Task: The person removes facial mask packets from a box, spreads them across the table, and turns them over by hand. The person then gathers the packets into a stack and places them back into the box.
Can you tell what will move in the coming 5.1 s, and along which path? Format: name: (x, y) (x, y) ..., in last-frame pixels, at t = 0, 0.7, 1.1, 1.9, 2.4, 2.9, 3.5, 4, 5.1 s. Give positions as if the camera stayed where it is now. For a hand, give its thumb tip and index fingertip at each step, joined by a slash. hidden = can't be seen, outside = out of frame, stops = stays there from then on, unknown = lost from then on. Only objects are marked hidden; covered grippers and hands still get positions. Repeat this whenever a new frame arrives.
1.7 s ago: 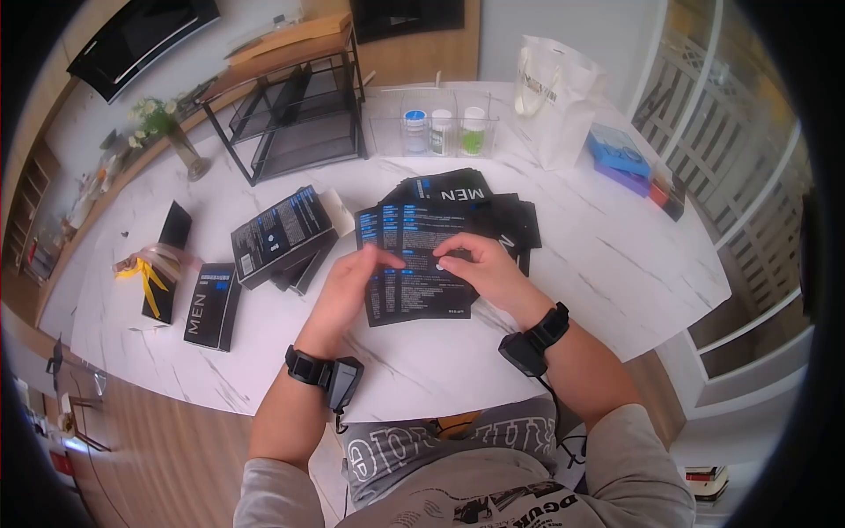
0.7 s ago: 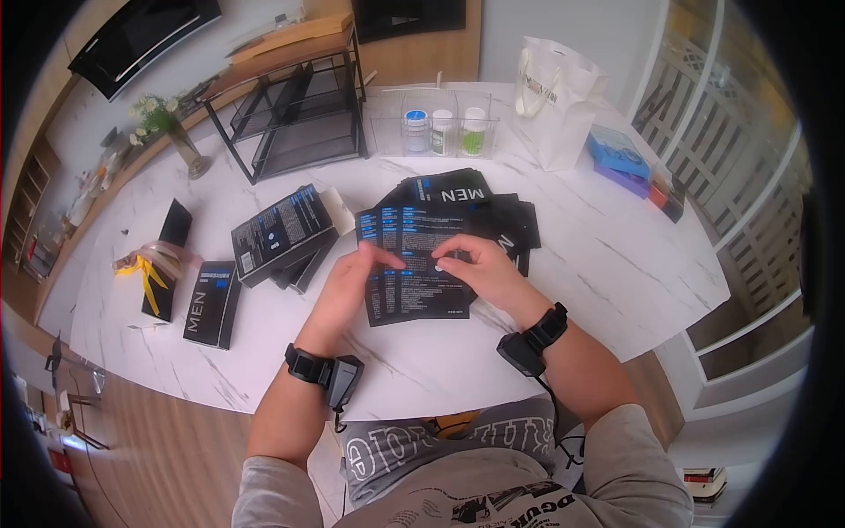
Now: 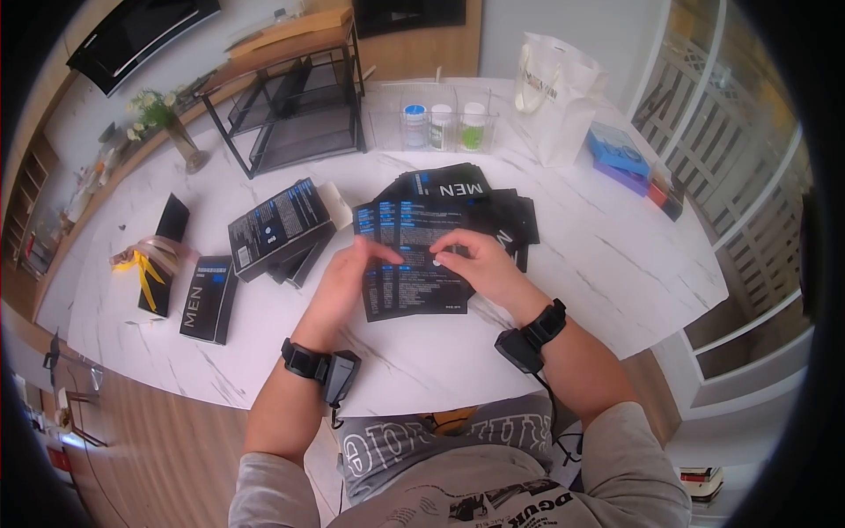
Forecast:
stack of black mask packets: (415, 259) (408, 239) (420, 247) (442, 345) (403, 216) (430, 216) (425, 242) (424, 248) (440, 245)
left hand: (355, 235)/(395, 263) (323, 222)/(389, 234) (325, 219)/(400, 239) (411, 314)/(423, 305) (353, 229)/(353, 211) (386, 255)/(392, 237) (395, 266)/(402, 259) (409, 275)/(410, 264) (412, 277)/(409, 260)
right hand: (440, 259)/(432, 253) (480, 224)/(472, 195) (444, 251)/(449, 238) (442, 323)/(431, 301) (442, 257)/(432, 229) (452, 240)/(447, 221) (442, 253)/(440, 241) (439, 255)/(433, 240) (434, 262)/(430, 244)

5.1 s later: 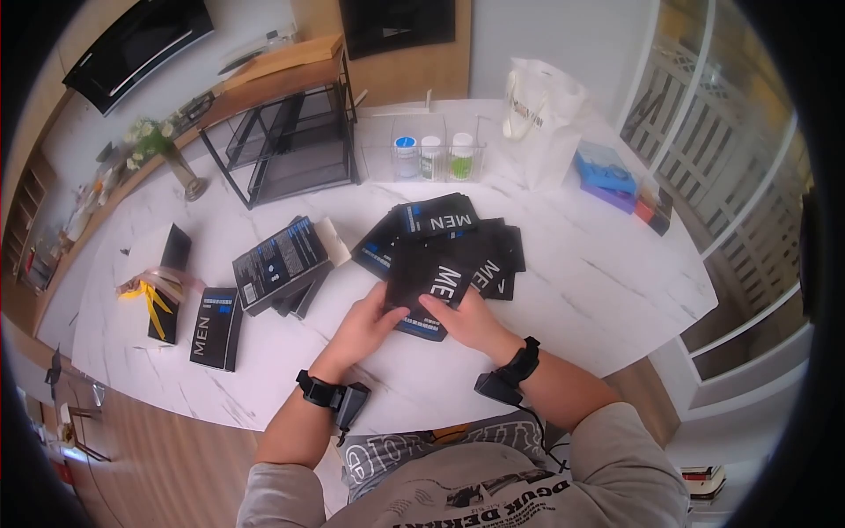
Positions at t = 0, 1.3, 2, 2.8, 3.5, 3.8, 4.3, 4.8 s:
stack of black mask packets: (429, 282) (427, 270) (446, 252) hidden hidden hidden hidden hidden
open black mask box: (283, 264) (286, 262) (369, 277) (383, 282) (292, 254) (291, 263) stops
stack of black mask packets: hidden hidden hidden hidden (464, 283) (464, 283) (457, 284) (426, 293)
left hand: (405, 311)/(402, 295) (281, 307)/(268, 238) (353, 336)/(355, 254) (368, 337)/(368, 259) (287, 304)/(273, 239) (286, 308)/(274, 249) (401, 319)/(405, 301) (408, 322)/(412, 311)
right hand: (423, 300)/(420, 282) (450, 269)/(446, 271) (464, 255)/(456, 263) (438, 287)/(433, 257) (449, 270)/(443, 267) (474, 244)/(467, 242) (458, 293)/(447, 256) (439, 307)/(426, 300)

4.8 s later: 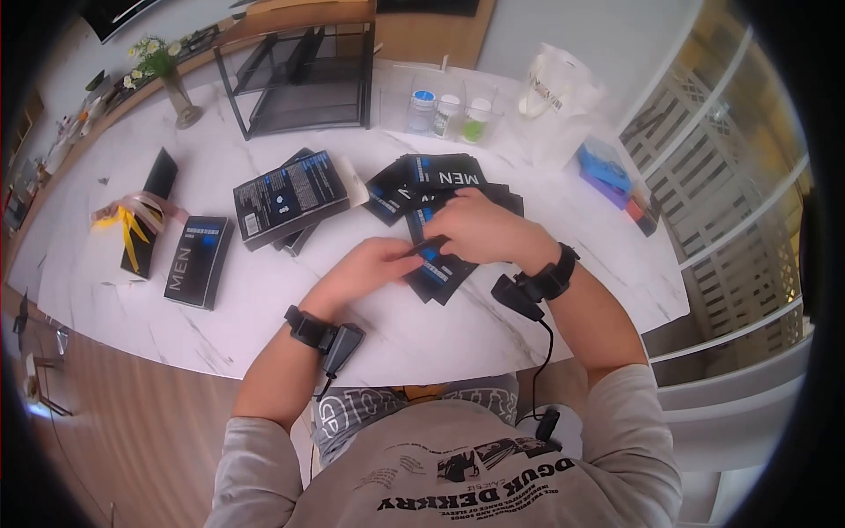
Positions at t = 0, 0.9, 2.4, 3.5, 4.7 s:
stack of black mask packets: (441, 239) (425, 192) (433, 197) (427, 212) (423, 224)
left hand: (417, 267)/(418, 258) (397, 229)/(407, 221) (404, 237)/(413, 230) (410, 247)/(417, 235) (397, 229)/(405, 218)
right hand: (452, 255)/(439, 246) (444, 213)/(440, 217) (452, 220)/(445, 211) (445, 225)/(436, 222) (451, 226)/(439, 213)

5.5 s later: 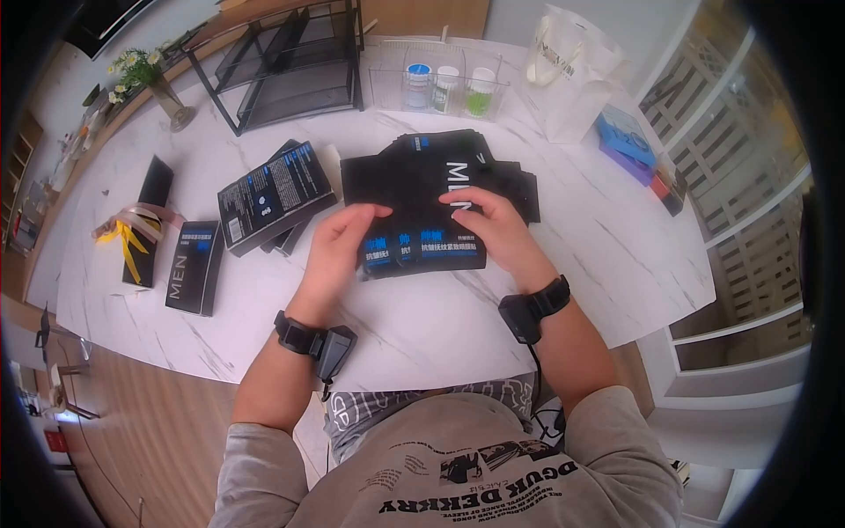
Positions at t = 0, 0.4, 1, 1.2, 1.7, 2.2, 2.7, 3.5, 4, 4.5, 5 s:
stack of black mask packets: (415, 215) (417, 222) (417, 219) (418, 221) (421, 226) (418, 229) (434, 223) (437, 217) (420, 234) (411, 228) (436, 187)
left hand: (369, 211)/(387, 218) (375, 215)/(396, 221) (366, 206)/(387, 214) (369, 209)/(391, 214) (350, 196)/(393, 203) (343, 197)/(394, 202) (357, 206)/(396, 206) (347, 212)/(383, 198) (328, 198)/(399, 217) (328, 188)/(394, 210) (358, 214)/(372, 176)
right hand: (455, 214)/(440, 201) (446, 225)/(429, 210) (456, 214)/(441, 206) (450, 220)/(433, 211) (468, 200)/(438, 203) (484, 188)/(439, 205) (463, 209)/(446, 203) (471, 209)/(453, 201) (471, 195)/(436, 197) (439, 249)/(439, 216) (480, 193)/(480, 184)

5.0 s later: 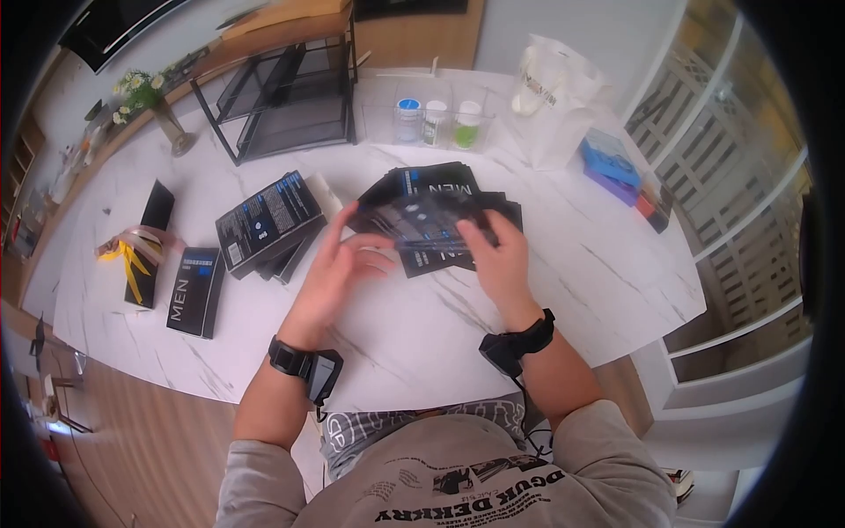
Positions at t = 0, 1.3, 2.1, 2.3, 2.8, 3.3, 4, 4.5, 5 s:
stack of black mask packets: (422, 220) (412, 258) (416, 231) (421, 229) (417, 232) (416, 237) (400, 238) (394, 254) (415, 244)
left hand: (352, 246)/(364, 210) (356, 240)/(359, 218) (384, 262)/(382, 221) (390, 275)/(405, 266) (391, 276)/(407, 272) (393, 282)/(413, 278) (367, 254)/(390, 256) (342, 235)/(383, 245) (389, 279)/(402, 274)
right hand: (463, 225)/(463, 217) (430, 258)/(420, 246) (436, 241)/(426, 228) (439, 240)/(429, 225) (440, 244)/(429, 230) (438, 245)/(427, 234) (452, 234)/(441, 211) (461, 227)/(434, 240) (447, 236)/(439, 208)

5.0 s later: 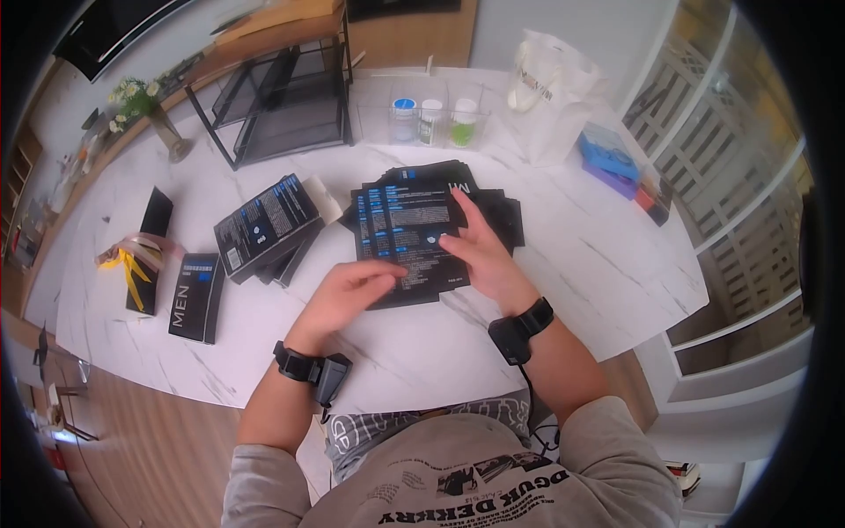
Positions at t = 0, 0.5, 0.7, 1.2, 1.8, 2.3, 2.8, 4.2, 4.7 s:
stack of black mask packets: (413, 244) (424, 241) (412, 247) (407, 251) (410, 252) (425, 231) (414, 264) (400, 245) (416, 246)
left hand: (388, 280)/(401, 275) (388, 280)/(403, 272) (378, 274)/(391, 263) (377, 269)/(392, 260) (366, 266)/(373, 241) (343, 239)/(364, 235) (358, 246)/(394, 262) (384, 262)/(370, 223) (397, 281)/(401, 262)
right hand: (445, 235)/(436, 207) (436, 245)/(429, 231) (423, 255)/(420, 241) (424, 259)/(422, 245) (428, 266)/(421, 244) (444, 243)/(436, 218) (435, 259)/(436, 213) (424, 258)/(421, 234) (421, 256)/(417, 239)

